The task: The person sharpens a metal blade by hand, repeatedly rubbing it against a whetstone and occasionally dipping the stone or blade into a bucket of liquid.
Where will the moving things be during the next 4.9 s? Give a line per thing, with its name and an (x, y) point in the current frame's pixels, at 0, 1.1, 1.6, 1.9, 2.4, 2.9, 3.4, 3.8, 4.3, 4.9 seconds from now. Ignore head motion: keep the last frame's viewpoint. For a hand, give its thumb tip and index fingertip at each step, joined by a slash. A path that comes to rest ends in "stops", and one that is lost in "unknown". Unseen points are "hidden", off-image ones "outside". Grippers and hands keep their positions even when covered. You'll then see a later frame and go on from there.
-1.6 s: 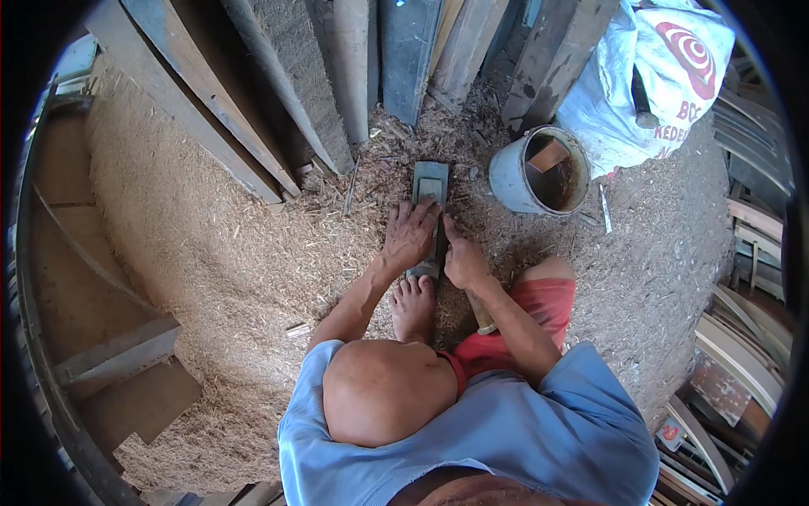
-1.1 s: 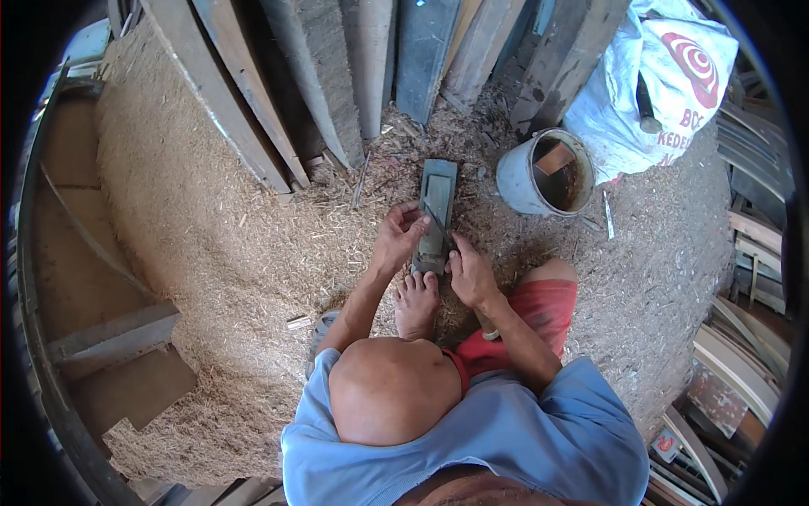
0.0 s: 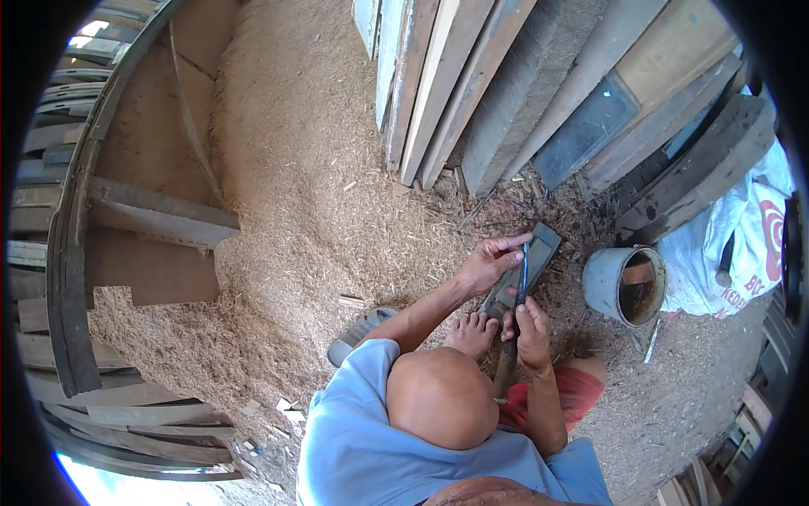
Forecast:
metal chisel with wooden handle: (518, 310) (515, 308) (523, 323) (520, 329) (530, 328) (543, 329) (545, 305) (542, 305) (538, 310) (535, 309)
left hand: (521, 256)/(529, 236) (517, 259)/(525, 242) (595, 263)/(596, 258) (604, 296)/(603, 295) (621, 296)/(621, 300) (534, 276)/(563, 270) (525, 244)/(537, 225) (538, 259)/(539, 251) (523, 246)/(533, 249) (526, 249)/(530, 252)
right hand: (520, 305)/(510, 293) (516, 306)/(506, 296) (527, 314)/(522, 304) (519, 319)/(514, 320) (534, 320)/(528, 321) (548, 308)/(548, 293) (545, 308)/(547, 286) (539, 309)/(540, 287) (534, 317)/(532, 296) (533, 312)/(534, 293)

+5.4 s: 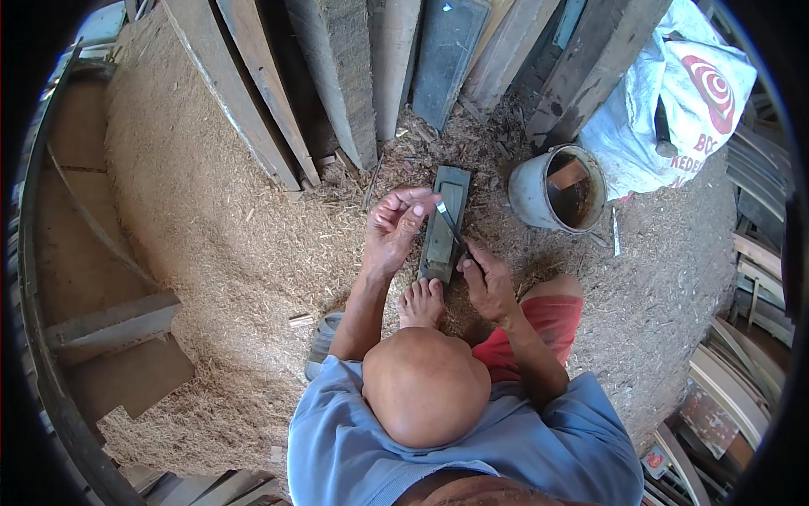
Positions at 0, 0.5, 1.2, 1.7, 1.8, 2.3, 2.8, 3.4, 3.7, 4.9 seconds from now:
metal chisel with wooden handle: (466, 257) (463, 259) (458, 271) (466, 275) (466, 274) (466, 302) (466, 293) (464, 262) (462, 293) (472, 241)
left hand: (423, 205)/(426, 191) (424, 209)/(423, 211) (430, 212)/(432, 200) (435, 215)/(435, 209) (433, 215)/(431, 207) (449, 260)/(455, 243) (451, 254)/(457, 233) (447, 222)/(458, 200) (452, 264)/(456, 240) (450, 213)/(455, 189)
right hand: (469, 260)/(463, 239) (463, 264)/(458, 243) (465, 267)/(456, 234) (466, 277)/(456, 240) (467, 274)/(456, 239) (460, 277)/(461, 243) (457, 269)/(456, 234) (450, 245)/(458, 201) (456, 282)/(460, 237) (456, 226)/(455, 192)

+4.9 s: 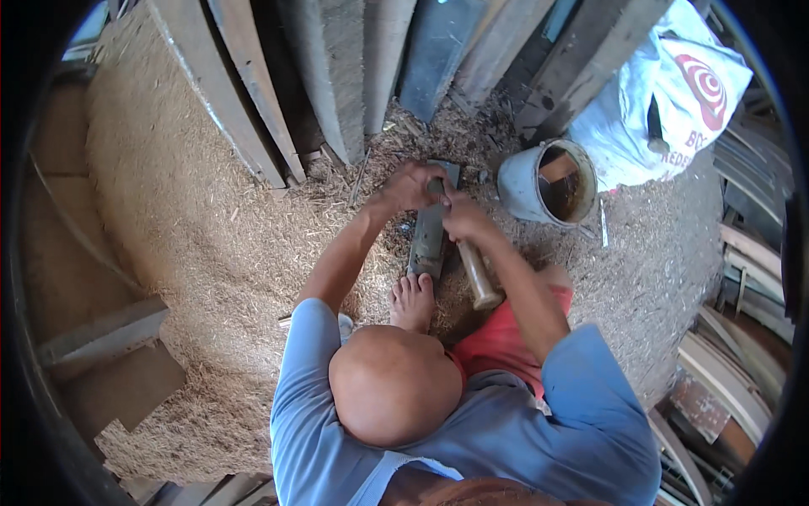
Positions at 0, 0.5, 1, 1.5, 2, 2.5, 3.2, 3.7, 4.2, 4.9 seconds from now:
metal chisel with wooden handle: (460, 235) (459, 237) (458, 233) (450, 268) (451, 264) (453, 262) (457, 260) (448, 259) (442, 259) (429, 262)
left hand: (437, 208)/(442, 184) (437, 209)/(445, 184) (438, 193)/(444, 169) (425, 211)/(430, 203) (417, 203)/(423, 203) (410, 195)/(413, 191) (410, 206)/(410, 200) (420, 210)/(418, 203) (402, 205)/(408, 197) (399, 220)/(401, 197)
right hand: (443, 221)/(441, 186) (445, 223)/(448, 187) (448, 211)/(452, 184) (444, 252)/(431, 244) (443, 256)/(441, 227) (449, 255)/(446, 226) (452, 253)/(451, 216) (443, 252)/(442, 226) (438, 255)/(430, 231) (428, 263)/(415, 237)

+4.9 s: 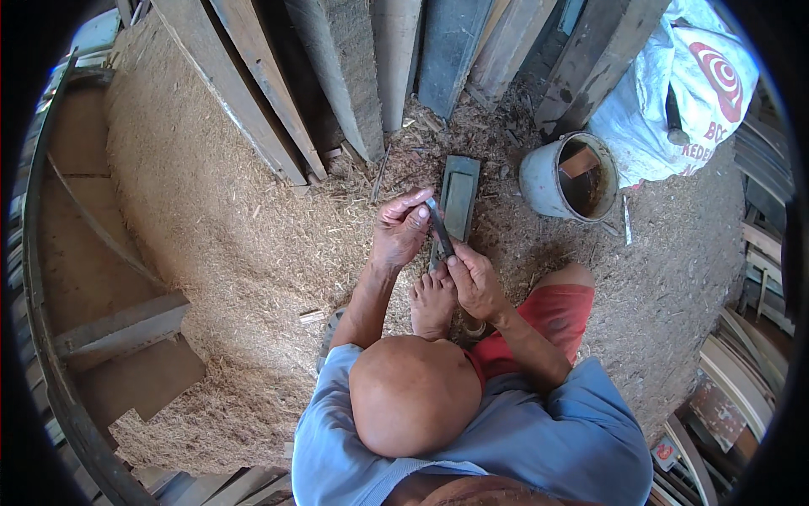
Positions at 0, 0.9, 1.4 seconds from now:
metal chisel with wooden handle: (451, 257) (454, 268) (477, 269)
left hand: (421, 214)/(423, 190) (427, 206)/(430, 181) (439, 204)/(434, 193)
right hand: (451, 257)/(438, 232) (454, 260)/(440, 236) (470, 265)/(461, 232)

